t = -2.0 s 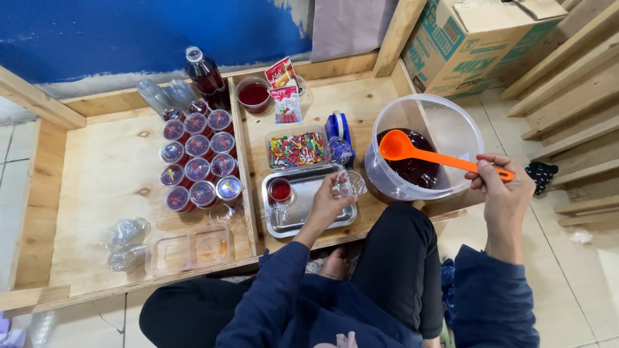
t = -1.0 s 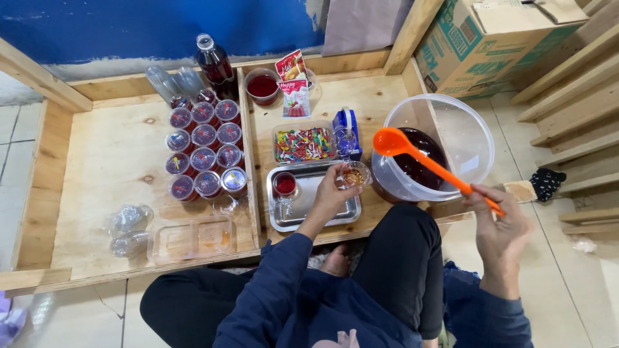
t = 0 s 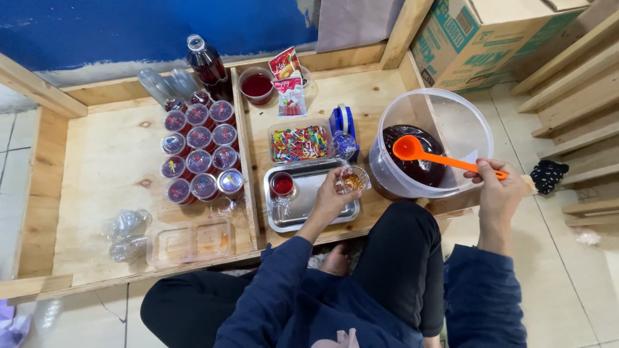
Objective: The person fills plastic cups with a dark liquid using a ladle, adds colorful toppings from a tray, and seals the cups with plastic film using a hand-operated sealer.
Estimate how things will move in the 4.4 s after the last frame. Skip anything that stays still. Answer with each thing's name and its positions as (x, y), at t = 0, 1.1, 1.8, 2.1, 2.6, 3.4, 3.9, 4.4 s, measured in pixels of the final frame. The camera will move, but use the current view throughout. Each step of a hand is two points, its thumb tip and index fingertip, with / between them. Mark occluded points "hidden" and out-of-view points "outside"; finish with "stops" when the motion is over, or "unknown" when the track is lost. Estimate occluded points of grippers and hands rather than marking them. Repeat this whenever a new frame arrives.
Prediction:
orange plastic ladle: (445, 160) (379, 180) (431, 157) (416, 162) (441, 162) (394, 176) (381, 182) (381, 183)
small clear plastic cup with hinged lid: (352, 181) (344, 178) (346, 177) (343, 178) (347, 180) (339, 177) stops
left hand: (361, 194)/(347, 170) (353, 190)/(335, 165) (354, 192)/(336, 166) (351, 193)/(333, 167) (356, 192)/(341, 169) (349, 189)/(332, 165) (346, 192)/(327, 166) (349, 189)/(333, 165)
right hand: (482, 163)/(479, 162) (417, 207)/(417, 196) (458, 162)/(458, 161) (431, 159)/(431, 159) (483, 162)/(478, 164) (437, 186)/(434, 180) (421, 204)/(422, 198) (421, 218)/(423, 208)

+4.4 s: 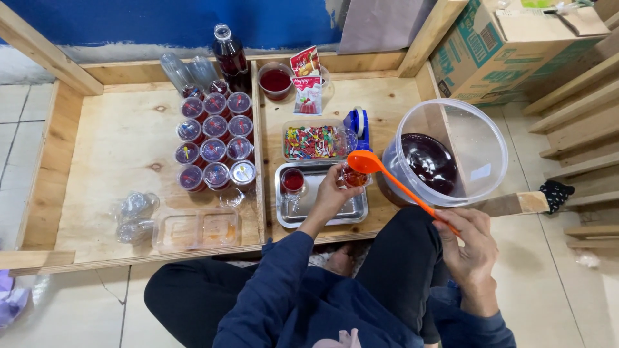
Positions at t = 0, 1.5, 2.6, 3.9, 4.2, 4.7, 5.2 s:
orange plastic ladle: (399, 185) (464, 171) (394, 185) (361, 190) (359, 195) stops
small clear plastic cup with hinged lid: (354, 177) (360, 179) (344, 177) (321, 188) (319, 194) (323, 203) (330, 201)
left hand: (363, 189)/(348, 165) (367, 193)/(354, 169) (353, 191)/(338, 166) (330, 203)/(312, 179) (326, 209)/(309, 186) (332, 216)/(316, 191) (339, 214)/(323, 190)
right hand: (437, 222)/(440, 212) (516, 177)/(510, 175) (430, 219)/(431, 211) (362, 209)/(362, 202) (361, 219)/(361, 212) (346, 205)/(343, 197) (340, 195)/(335, 188)

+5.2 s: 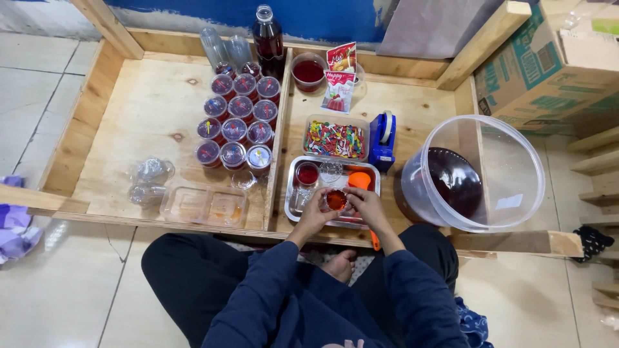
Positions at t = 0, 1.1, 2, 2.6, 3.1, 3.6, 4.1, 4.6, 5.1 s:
left hand: (342, 214)/(331, 187) (323, 192)/(317, 172) (326, 192)/(332, 177) (321, 211)/(327, 200) (326, 199)/(322, 194) stops
right hand: (348, 195)/(343, 188) (344, 197)/(339, 192) (348, 196)/(345, 189) (344, 200)/(339, 194) (340, 202)/(340, 193) stops

